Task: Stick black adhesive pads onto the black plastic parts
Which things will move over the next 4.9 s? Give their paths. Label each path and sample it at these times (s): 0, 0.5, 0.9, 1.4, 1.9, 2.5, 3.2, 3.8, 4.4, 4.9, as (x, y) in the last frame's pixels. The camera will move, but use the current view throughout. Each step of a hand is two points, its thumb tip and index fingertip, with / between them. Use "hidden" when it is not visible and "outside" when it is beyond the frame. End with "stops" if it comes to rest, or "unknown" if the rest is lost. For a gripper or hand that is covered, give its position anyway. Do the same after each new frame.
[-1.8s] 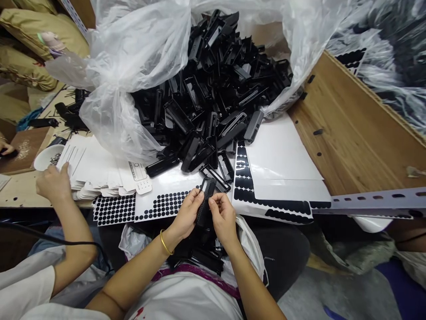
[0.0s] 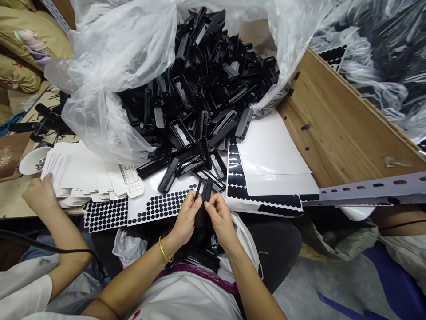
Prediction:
black plastic part: (203, 203) (210, 206) (217, 209) (210, 216) (208, 218) (205, 220) hidden hidden hidden hidden
black plastic part: (212, 179) (212, 179) (212, 179) (212, 179) (212, 179) (212, 179) (200, 175) (200, 195) (201, 195) (204, 197)
left hand: (203, 196)/(202, 199) (212, 198)/(211, 201) (220, 197)/(223, 199) (214, 204)/(216, 199) (213, 204)/(214, 201) (214, 208)/(211, 204) (198, 178)/(199, 180) (202, 195)/(202, 200) (203, 196)/(201, 203) (204, 198)/(204, 203)
right hand: (206, 200)/(211, 206) (266, 209)/(263, 210) (257, 208)/(253, 214) (223, 198)/(225, 204) (218, 198)/(221, 204) (214, 202)/(217, 203) (193, 206)/(191, 208) (209, 195)/(210, 202) (208, 194)/(210, 200) (210, 193)/(217, 196)

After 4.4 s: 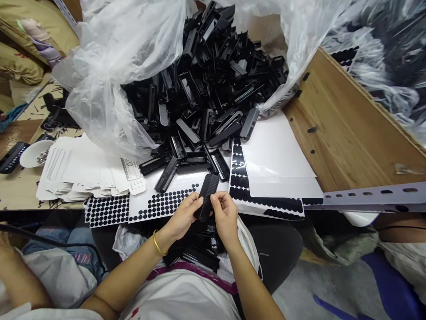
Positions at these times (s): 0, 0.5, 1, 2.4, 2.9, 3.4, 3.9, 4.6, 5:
black plastic part: (166, 174) (166, 174) (166, 174) (166, 174) (166, 174) (166, 174) (166, 174) (169, 172) (190, 195)
left hand: (206, 197)/(204, 203) (208, 198)/(207, 204) (208, 197)/(208, 202) (208, 202)/(214, 195) (209, 203)/(215, 195) (212, 206)/(215, 194) (212, 209)/(214, 188) (172, 176)/(168, 164) (194, 184)/(196, 190)
right hand: (212, 194)/(213, 200) (214, 193)/(221, 197) (256, 208)/(258, 209) (217, 205)/(223, 194) (216, 202)/(223, 195) (215, 203)/(221, 200) (215, 204)/(212, 202) (195, 194)/(193, 195) (204, 194)/(204, 199)

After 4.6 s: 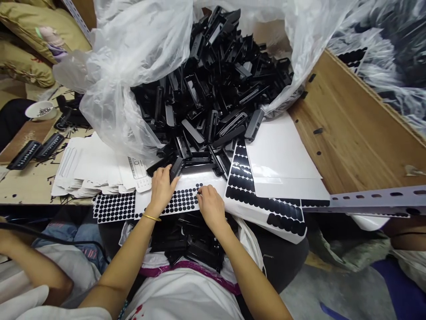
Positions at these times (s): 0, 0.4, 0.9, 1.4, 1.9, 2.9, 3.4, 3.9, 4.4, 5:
black plastic part: (174, 171) (196, 194) (205, 200) (212, 207) (223, 209) (217, 204) (216, 203) (215, 201) (214, 199) (209, 199)
left hand: (177, 176)/(173, 164) (199, 183)/(200, 189) (207, 188)/(211, 187) (215, 194)/(221, 194) (226, 196)/(231, 197) (220, 205)/(220, 191) (218, 203)/(218, 188) (212, 210)/(215, 186) (217, 216)/(215, 185) (214, 214)/(210, 184)
right hand: (200, 194)/(197, 194) (208, 193)/(209, 198) (210, 196)/(210, 201) (238, 206)/(236, 206) (245, 217)/(242, 223) (219, 208)/(221, 214) (218, 207)/(219, 213) (218, 205)/(217, 210) (216, 204)/(216, 210) (214, 206)/(216, 204)

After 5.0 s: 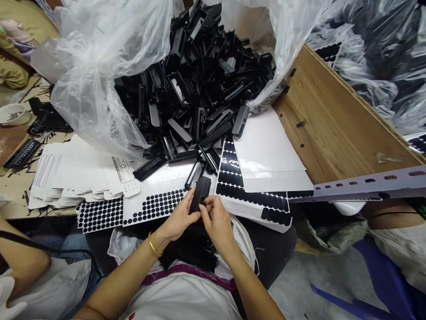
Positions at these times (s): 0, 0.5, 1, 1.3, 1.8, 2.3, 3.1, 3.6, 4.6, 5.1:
black plastic part: (194, 174) (196, 171) (179, 183) (195, 192) (196, 192) (212, 201) (206, 195) (206, 198) (204, 194) (204, 195)
left hand: (204, 212)/(199, 183) (201, 178)/(199, 172) (182, 180)/(183, 180) (195, 188)/(199, 186) (198, 190)/(200, 188) (214, 195)/(215, 197) (207, 201)/(210, 187) (205, 203)/(210, 188) (208, 209)/(210, 184) (209, 208)/(207, 180)
right hand: (204, 204)/(206, 202) (199, 196)/(195, 200) (193, 184)/(192, 187) (200, 189)/(200, 193) (202, 193)/(202, 196) (267, 209)/(264, 211) (209, 201)/(212, 207) (208, 201)/(211, 207) (206, 198)/(208, 205) (205, 200)/(205, 204)

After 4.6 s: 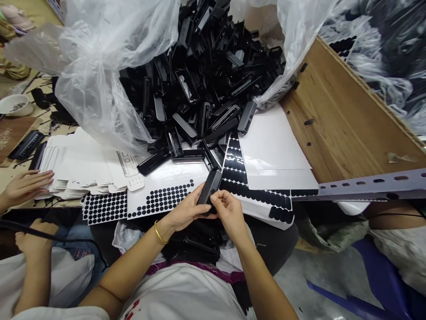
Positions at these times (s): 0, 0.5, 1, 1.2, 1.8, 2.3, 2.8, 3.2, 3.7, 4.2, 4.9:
black plastic part: (188, 156) (188, 156) (188, 156) (190, 157) (200, 196) (198, 195) (211, 205) (211, 208) (205, 212) stops
left hand: (212, 206)/(215, 181) (213, 204)/(211, 177) (191, 168)/(193, 154) (189, 160)/(191, 160) (201, 183)/(203, 184) (201, 182)/(202, 185) (212, 188)/(216, 192) (214, 191)/(215, 193) (214, 194)/(212, 193) (216, 199)/(211, 192) (210, 220)/(213, 209)
right hand: (210, 195)/(213, 201) (210, 196)/(209, 200) (216, 192)/(216, 195) (193, 197)/(191, 198) (206, 190)/(207, 194) (205, 193)/(205, 198) (275, 207)/(274, 209) (230, 197)/(230, 202) (216, 191)/(219, 197) (213, 190)/(215, 195) (220, 193)/(227, 179)

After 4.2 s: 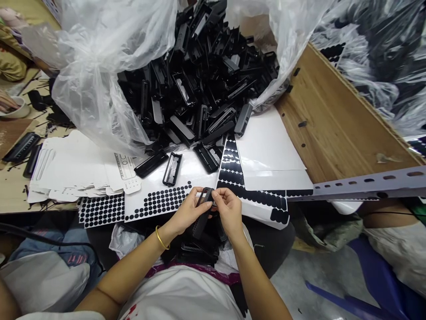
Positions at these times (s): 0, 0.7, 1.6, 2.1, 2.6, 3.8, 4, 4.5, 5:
black plastic part: (172, 169) (172, 169) (197, 188) (197, 190) (209, 195) (207, 192) (208, 192) (205, 190) (204, 190)
left hand: (214, 200)/(208, 193) (208, 221)/(210, 210) (197, 187)/(194, 195) (197, 189)/(197, 196) (208, 190)/(209, 198) (205, 193)/(208, 193) (206, 194)/(208, 193) (209, 201)/(210, 192) (208, 200)/(208, 191)
right hand: (211, 190)/(213, 195) (217, 194)/(224, 180) (204, 188)/(204, 192) (203, 190)/(203, 194) (275, 209)/(274, 207) (209, 198)/(210, 199) (208, 198)/(209, 199) (208, 197)/(207, 197) (210, 196)/(213, 195)

